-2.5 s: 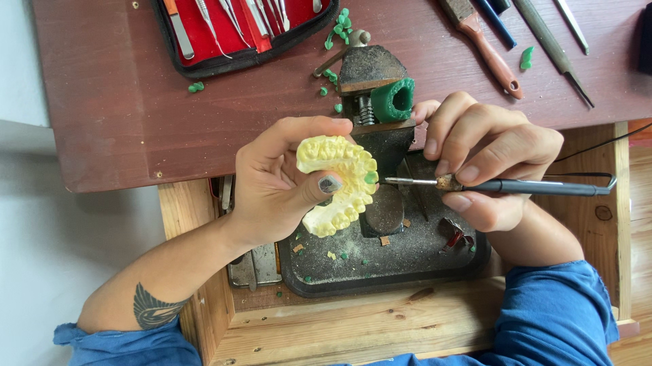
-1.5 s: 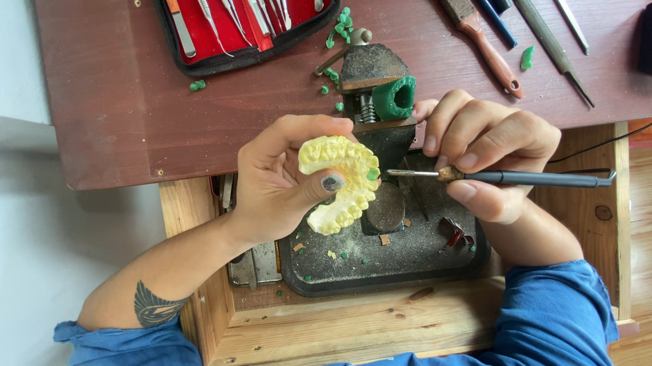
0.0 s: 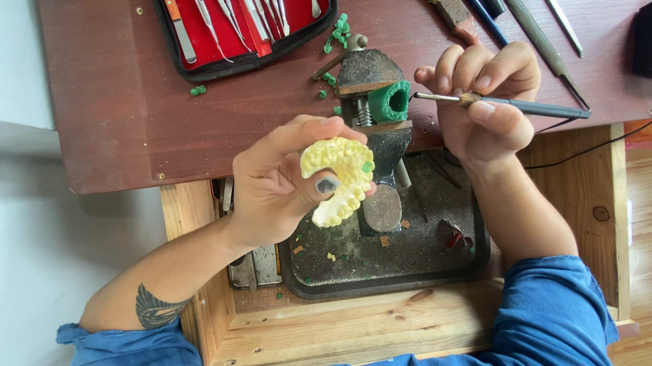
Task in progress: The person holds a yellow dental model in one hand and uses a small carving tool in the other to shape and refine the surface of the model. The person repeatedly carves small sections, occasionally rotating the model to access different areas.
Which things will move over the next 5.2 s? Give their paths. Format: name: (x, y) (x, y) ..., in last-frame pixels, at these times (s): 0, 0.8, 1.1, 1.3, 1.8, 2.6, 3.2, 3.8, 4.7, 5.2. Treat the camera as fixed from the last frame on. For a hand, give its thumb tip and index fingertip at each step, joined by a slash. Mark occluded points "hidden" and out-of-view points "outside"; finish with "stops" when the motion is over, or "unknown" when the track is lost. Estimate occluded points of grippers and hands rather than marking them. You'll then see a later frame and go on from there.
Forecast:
yellow dental model: (346, 179) (357, 189) (358, 189) (359, 190) (371, 196) (382, 205) (386, 207) (385, 204) stops
left hand: (330, 183)/(335, 128) (338, 192)/(341, 141) (340, 196)/(342, 143) (340, 194)/(343, 142) (344, 201)/(354, 146) (359, 207)/(360, 162) (365, 197)/(359, 155) (360, 198)/(373, 164) (367, 201)/(371, 166) (366, 198)/(368, 166)

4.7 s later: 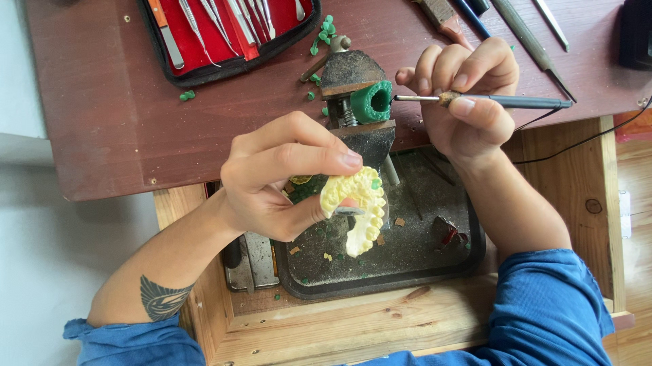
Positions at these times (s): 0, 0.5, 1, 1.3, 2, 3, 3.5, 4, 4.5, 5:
corded wax carving pen: (484, 101) (483, 100) (483, 101) (482, 100) (482, 100) (507, 160) (502, 180) stops
left hand: (348, 200)/(351, 165) (348, 197)/(348, 166) (342, 198)/(350, 161) (342, 195)/(350, 161) (343, 198)/(350, 161) (345, 193)/(344, 157) (357, 202)/(340, 173) (360, 199)/(340, 178) stops
right hand: (456, 105)/(464, 86) (456, 105)/(465, 86) (456, 105)/(465, 86) (456, 105)/(465, 86) (456, 106)/(465, 84) (476, 176)/(496, 148) (456, 184)/(480, 164) (453, 183)/(475, 167) stops

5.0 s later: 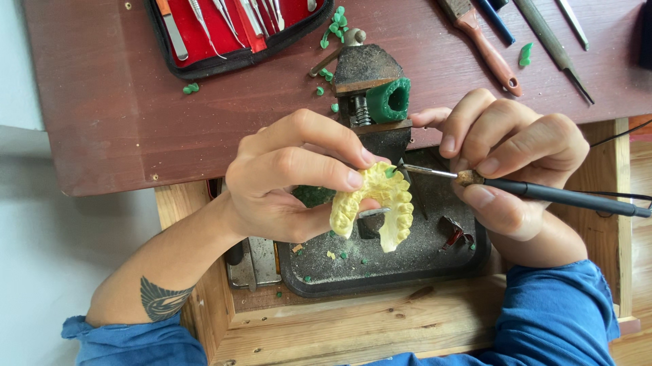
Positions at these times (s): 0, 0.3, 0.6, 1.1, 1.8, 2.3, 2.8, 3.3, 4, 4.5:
left hand: (375, 203)/(356, 181) (373, 205)/(354, 183) (373, 204)/(354, 183) (373, 203)/(354, 181) (373, 203)/(355, 181) (372, 203)/(352, 181) (373, 204)/(351, 175) (373, 203)/(351, 173) (363, 192)/(361, 155) (358, 184)/(367, 127)

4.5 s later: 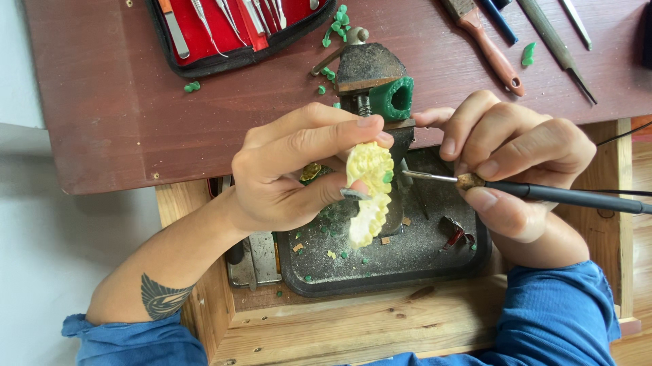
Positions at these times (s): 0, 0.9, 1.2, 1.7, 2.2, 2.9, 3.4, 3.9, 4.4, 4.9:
left hand: (361, 183)/(370, 126) (361, 188)/(368, 142) (365, 191)/(366, 146) (358, 190)/(365, 146) (372, 201)/(355, 171) (371, 204)/(354, 178) (369, 205)/(357, 181) (369, 203)/(357, 183) (368, 202)/(357, 185) (363, 202)/(357, 190)

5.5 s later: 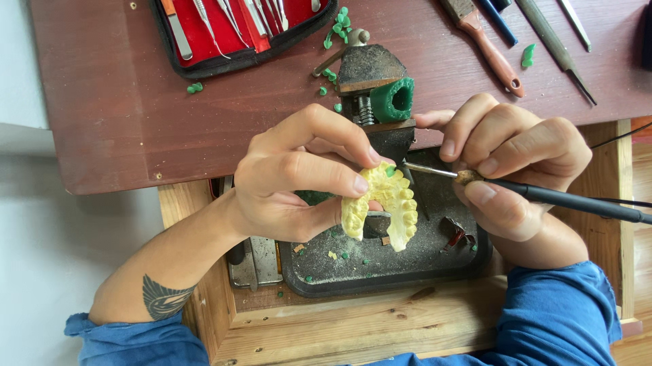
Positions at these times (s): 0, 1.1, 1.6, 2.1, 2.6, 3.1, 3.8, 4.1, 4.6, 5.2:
yellow dental model: (384, 194) (362, 174) (362, 172) (361, 173) stops
corded wax carving pen: (526, 191) (518, 183) (514, 186) (516, 187) (513, 188) (514, 188) (513, 186) (514, 184) (524, 161) (510, 101)
left hand: (373, 204)/(359, 185) (346, 168)/(362, 101) (340, 171)/(355, 97) (343, 168)/(358, 107) (343, 168)/(358, 106) (344, 167)/(358, 107) (345, 166)/(358, 109) (344, 167)/(357, 108) (343, 168)/(357, 113) (342, 170)/(360, 120)
right hand: (475, 184)/(499, 169) (472, 189)/(492, 174) (468, 194)/(487, 179) (469, 196)/(489, 183) (467, 198)/(487, 182) (468, 196)/(488, 183) (470, 192)/(488, 177) (470, 192)/(488, 176) (490, 174)/(508, 147) (487, 110)/(493, 88)

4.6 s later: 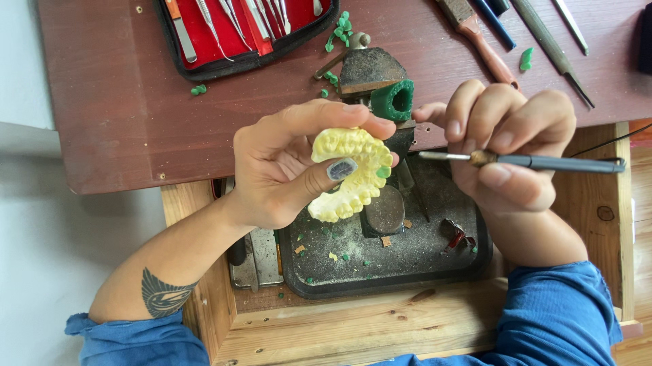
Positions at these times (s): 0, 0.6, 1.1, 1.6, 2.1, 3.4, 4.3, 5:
corded wax carving pen: (522, 161) (508, 103) stops
right hand: (488, 173)/(506, 147) (486, 111)/(491, 90) (478, 109)/(486, 87) stops

